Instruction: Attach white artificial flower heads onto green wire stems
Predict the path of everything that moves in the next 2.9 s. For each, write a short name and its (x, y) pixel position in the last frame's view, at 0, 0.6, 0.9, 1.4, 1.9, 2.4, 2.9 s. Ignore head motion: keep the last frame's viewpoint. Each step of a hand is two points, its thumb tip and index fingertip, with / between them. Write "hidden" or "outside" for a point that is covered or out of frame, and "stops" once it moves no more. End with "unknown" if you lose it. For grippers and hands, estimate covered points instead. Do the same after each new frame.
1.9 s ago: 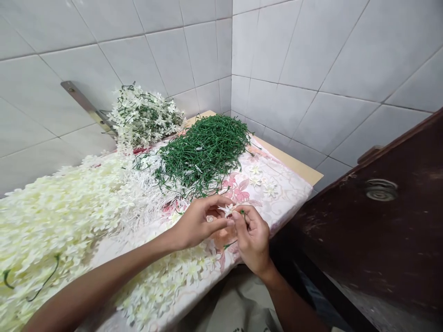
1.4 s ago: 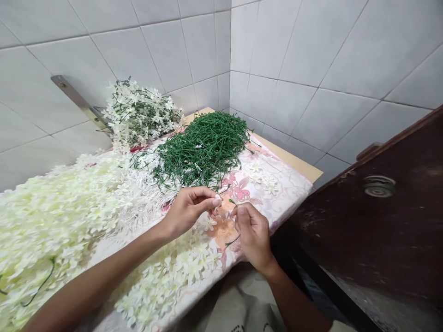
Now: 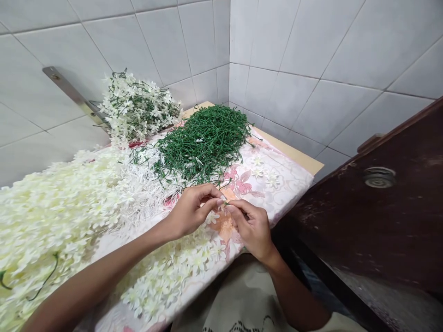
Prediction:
left hand: (222, 198)/(222, 204) (221, 205)/(222, 198) (222, 206)/(220, 203) (218, 204)/(213, 203) (225, 204)/(226, 197) (223, 200)/(225, 201) (221, 202)/(220, 200)

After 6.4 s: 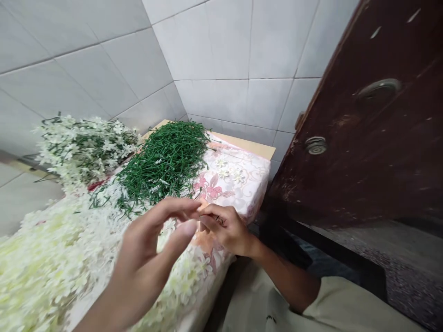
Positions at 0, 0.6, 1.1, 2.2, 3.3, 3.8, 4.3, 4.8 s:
green wire stem: hidden (199, 215) (197, 220) (194, 224) stops
white artificial flower head: hidden (193, 214) (192, 221) (189, 225) stops
right hand: (200, 218)/(197, 224) (200, 218)/(195, 220) (197, 218)/(199, 226) (195, 224)/(200, 239) (196, 225)/(211, 235) (197, 228)/(208, 238) stops

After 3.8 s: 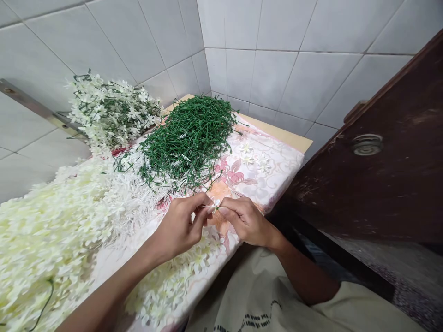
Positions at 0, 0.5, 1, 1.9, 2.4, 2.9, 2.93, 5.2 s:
green wire stem: (219, 208) (218, 208) (217, 207) (269, 204) (263, 199) (255, 203) (255, 203) (254, 196)
white artificial flower head: (215, 207) (213, 206) (213, 204) (306, 198) (283, 193) (269, 202) (267, 202) (281, 197)
white artificial flower head: hidden hidden hidden hidden (233, 181) (226, 189) (223, 191) (236, 205)
left hand: (210, 208)/(210, 217) (208, 208)/(209, 217) (210, 205)/(209, 216) (246, 160)/(245, 158) (237, 183)/(228, 188) (234, 191)/(236, 179) (237, 198)/(238, 182) unknown
right hand: (220, 209)/(230, 221) (219, 209)/(232, 221) (218, 207)/(228, 220) (305, 199)/(277, 195) (241, 187)/(239, 187) (232, 192)/(231, 195) (232, 192)/(231, 195) (237, 196)/(247, 198)

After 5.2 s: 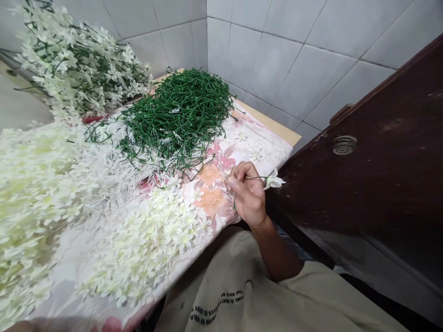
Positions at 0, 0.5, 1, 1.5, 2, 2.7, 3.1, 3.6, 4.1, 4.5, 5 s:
green wire stem: (248, 179) (248, 177) (233, 181) (219, 185) (220, 185) (219, 183) (216, 185) (216, 188) (215, 188) (215, 188) (211, 187)
white artificial flower head: (274, 181) (279, 181) (253, 176) (231, 172) (221, 173) (229, 182) (221, 180) (227, 173) (227, 176) (226, 178) (222, 185)
white artificial flower head: (229, 187) (229, 187) (223, 197) (204, 176) (208, 178) (205, 178) (207, 179) (212, 182) stops
right hand: (231, 178)/(240, 181) (255, 164)/(245, 177) unknown

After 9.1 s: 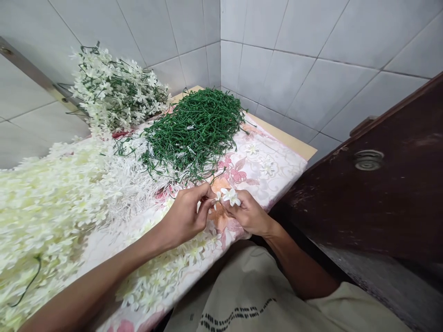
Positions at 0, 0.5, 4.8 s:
right hand: (220, 201)/(230, 211) (223, 195)/(228, 210) (213, 216)/(215, 219)

